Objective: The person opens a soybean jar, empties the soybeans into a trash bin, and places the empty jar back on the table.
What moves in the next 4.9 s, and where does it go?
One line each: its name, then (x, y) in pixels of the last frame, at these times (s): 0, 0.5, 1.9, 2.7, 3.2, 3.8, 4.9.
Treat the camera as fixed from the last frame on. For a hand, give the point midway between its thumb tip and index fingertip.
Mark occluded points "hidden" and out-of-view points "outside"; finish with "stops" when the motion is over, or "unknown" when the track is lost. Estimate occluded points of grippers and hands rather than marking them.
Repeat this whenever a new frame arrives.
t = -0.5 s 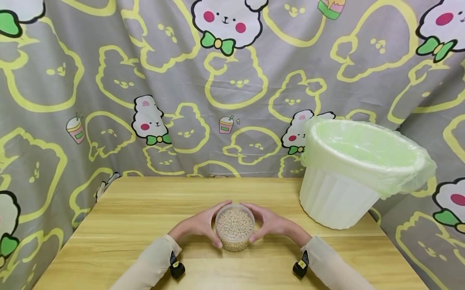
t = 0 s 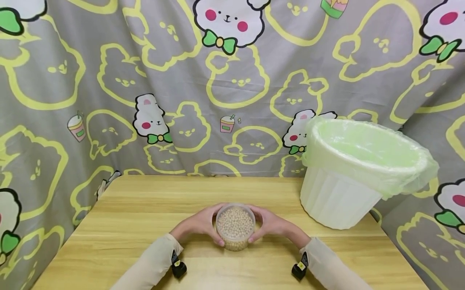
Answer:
clear plastic soybean jar: (235, 229) (237, 222) (238, 178) (238, 179) (236, 184) (234, 187) (233, 187)
round translucent jar lid: (235, 222) (237, 216) (239, 173) (240, 175) (239, 180) stops
left hand: (230, 226) (231, 218) (238, 178) (239, 179) (237, 183) stops
right hand: (243, 225) (245, 217) (242, 170) (239, 171) (237, 179) (236, 181) (233, 182)

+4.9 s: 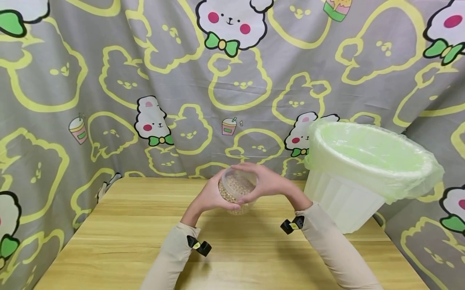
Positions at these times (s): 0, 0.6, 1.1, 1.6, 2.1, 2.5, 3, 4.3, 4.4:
clear plastic soybean jar: (235, 190) (230, 186) (219, 178) (216, 175) (217, 175) (217, 175) (217, 175) (219, 176) (221, 175)
round translucent jar lid: (240, 184) (251, 170) (270, 180) (273, 199) (268, 211) (265, 214) (263, 214) (269, 216) (269, 216)
left hand: (238, 188) (231, 184) (217, 175) (214, 172) (214, 172) (215, 173) (214, 172) (218, 172) (220, 171)
right hand: (235, 185) (246, 175) (265, 182) (269, 200) (265, 212) (262, 215) (259, 217) (314, 149) (324, 149)

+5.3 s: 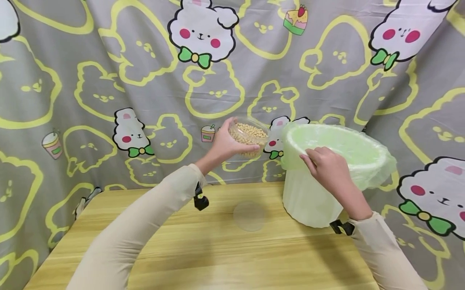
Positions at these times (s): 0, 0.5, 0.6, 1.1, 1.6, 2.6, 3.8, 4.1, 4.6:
clear plastic soybean jar: (248, 138) (270, 125) (273, 125) (275, 124) (278, 122) (281, 120) (285, 119) stops
left hand: (248, 130) (272, 119) (275, 118) (280, 119) (282, 119) (287, 117) (289, 117) stops

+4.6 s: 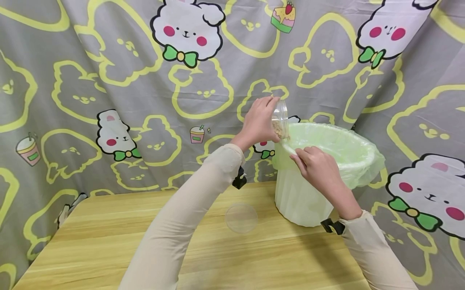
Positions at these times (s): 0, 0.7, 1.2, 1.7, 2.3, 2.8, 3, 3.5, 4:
clear plastic soybean jar: (276, 119) (280, 120) (285, 120) (287, 120) (288, 120) (290, 120) (290, 120) (292, 121) (294, 121)
left hand: (281, 118) (285, 119) (290, 120) (291, 120) (290, 118) (290, 116) (290, 115) (292, 112) (295, 112)

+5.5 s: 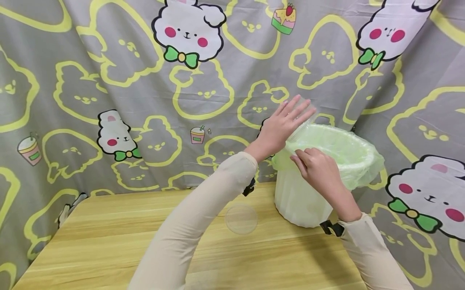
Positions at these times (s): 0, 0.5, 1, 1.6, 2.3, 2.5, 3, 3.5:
clear plastic soybean jar: (299, 122) (298, 123) (299, 122) (267, 114) (196, 167) (191, 184) (192, 208) (192, 214)
left hand: (300, 116) (300, 117) (299, 115) (269, 115) (193, 167) (187, 183) (187, 206) (186, 215)

